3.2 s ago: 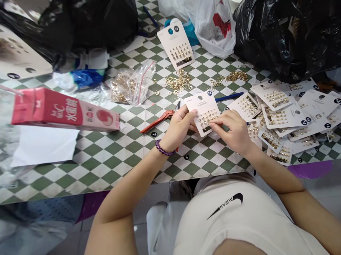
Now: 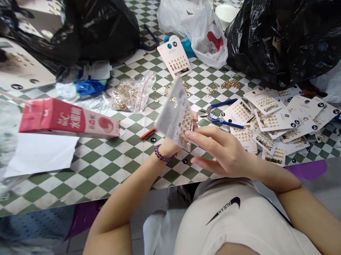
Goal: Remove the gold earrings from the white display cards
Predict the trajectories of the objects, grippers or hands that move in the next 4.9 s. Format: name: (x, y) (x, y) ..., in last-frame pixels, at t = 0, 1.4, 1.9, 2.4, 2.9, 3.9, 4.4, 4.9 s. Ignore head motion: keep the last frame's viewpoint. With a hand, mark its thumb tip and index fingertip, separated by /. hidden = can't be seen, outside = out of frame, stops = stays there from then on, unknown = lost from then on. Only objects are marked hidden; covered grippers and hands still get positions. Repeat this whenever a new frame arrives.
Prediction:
white display card with gold earrings: (176, 115) (143, 90) (153, 94) (158, 95) (160, 95) (164, 97) (163, 97) (177, 89)
blue-handled pliers: (218, 113) (235, 78) (246, 80) (243, 83) (244, 83) (243, 83) (241, 85) (212, 131)
left hand: (199, 118)/(194, 120) (184, 109)/(180, 115) (184, 110)/(184, 116) (186, 111)/(189, 115) (188, 111)/(190, 116) (190, 113)/(191, 116) (191, 113)/(192, 117) (195, 115)/(195, 120)
right hand: (195, 160)/(184, 141) (235, 98)/(240, 65) (246, 91)/(255, 80) (242, 92)/(252, 81) (243, 93)/(252, 82) (242, 93)/(252, 82) (237, 104)/(241, 83) (216, 148)/(213, 130)

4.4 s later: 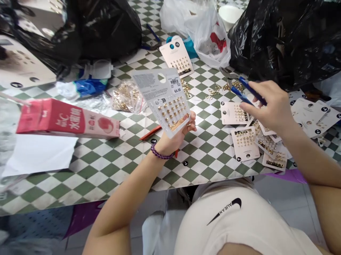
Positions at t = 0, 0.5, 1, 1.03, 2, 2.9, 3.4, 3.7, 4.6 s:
white display card with gold earrings: (163, 99) (178, 91) (189, 90) (189, 90) (205, 95) (200, 98) (184, 87) (189, 90) (213, 100)
blue-handled pliers: (244, 88) (213, 134) (212, 136) (212, 136) (212, 140) (212, 144) (210, 141) (209, 142) (212, 141)
right hand: (239, 107)/(243, 86) (217, 151)/(214, 132) (217, 152)/(209, 140) (217, 152)/(209, 140) (211, 155)/(208, 137) (211, 156)/(207, 133) (208, 159)/(207, 132) (209, 159)/(208, 133) (216, 155)/(209, 134)

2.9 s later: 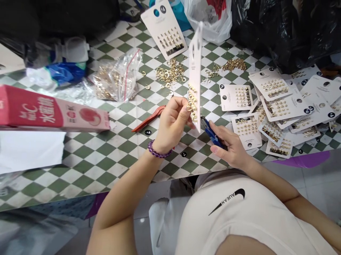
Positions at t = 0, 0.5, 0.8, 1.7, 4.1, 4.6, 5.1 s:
white display card with gold earrings: (196, 78) (173, 63) (180, 67) (211, 79) hidden hidden (162, 95)
blue-handled pliers: (212, 133) (209, 130) (208, 131) (212, 129) (248, 77) (254, 68) (216, 123)
left hand: (192, 106)/(188, 108) (190, 105)/(188, 108) (190, 105)/(191, 107) (191, 106)/(182, 106) unknown
right hand: (211, 146)/(205, 121) (207, 149)/(206, 120) (209, 150)/(207, 121) (217, 145)/(208, 122) (246, 88)/(258, 69) (249, 90)/(259, 63) (221, 138)/(214, 120)

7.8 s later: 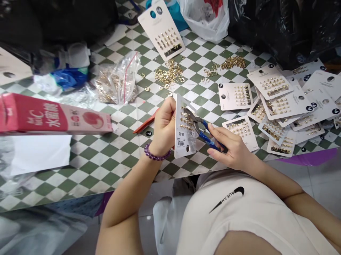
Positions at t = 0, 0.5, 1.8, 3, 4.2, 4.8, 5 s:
white display card with gold earrings: (185, 127) (188, 124) (192, 119) stops
blue-handled pliers: (205, 130) (210, 125) (215, 129) (217, 131) (218, 131) (217, 131) (219, 129)
left hand: (192, 114)/(179, 120) (184, 107)/(181, 116) (189, 113)/(186, 108) (188, 115)/(185, 111) (192, 113)/(187, 120) (188, 113)/(186, 117) (186, 110)/(189, 111)
right hand: (209, 150)/(203, 125) (217, 148)/(212, 121) (221, 150)/(216, 123) (223, 152)/(218, 127) (224, 152)/(218, 127) (225, 150)/(217, 124) (225, 146)/(220, 121)

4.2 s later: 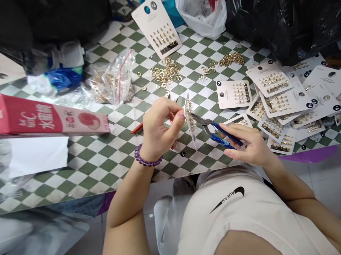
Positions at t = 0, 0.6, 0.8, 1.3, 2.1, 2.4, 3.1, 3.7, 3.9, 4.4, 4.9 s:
left hand: (189, 112)/(184, 119) (185, 112)/(184, 116) (183, 109)/(187, 110) (187, 113)/(186, 112) (186, 112)/(183, 111) (187, 113)/(183, 115) (187, 112)/(183, 117) (184, 112)/(183, 116) (184, 113)/(184, 115) (181, 118)/(180, 129) (183, 118)/(181, 128)
right hand: (223, 151)/(216, 126) (224, 149)/(216, 123) (223, 145)/(218, 120) (224, 146)/(219, 121) (223, 149)/(219, 121) (230, 150)/(224, 121) (226, 148)/(218, 121) (224, 150)/(218, 121) (223, 151)/(214, 124) (230, 155)/(216, 131) (230, 154)/(216, 130)

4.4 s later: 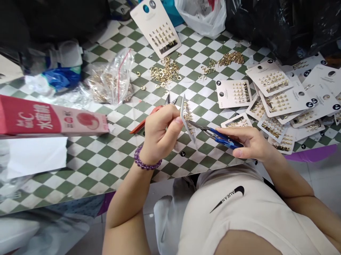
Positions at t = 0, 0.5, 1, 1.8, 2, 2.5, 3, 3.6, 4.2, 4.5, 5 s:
blue-handled pliers: (217, 135) (218, 135) (220, 134) (307, 37) (261, 28) (237, 55) (241, 48) (236, 50) (232, 78) (225, 113) (222, 116)
right hand: (230, 155)/(215, 131) (230, 154)/(216, 130) (228, 154)/(215, 128) (282, 93)/(271, 57) (261, 59)/(254, 46) (239, 67)/(245, 48) (235, 60)/(248, 37) (233, 60)/(245, 47) (234, 93)/(230, 60) (235, 115)/(224, 95) (233, 116)/(223, 99)

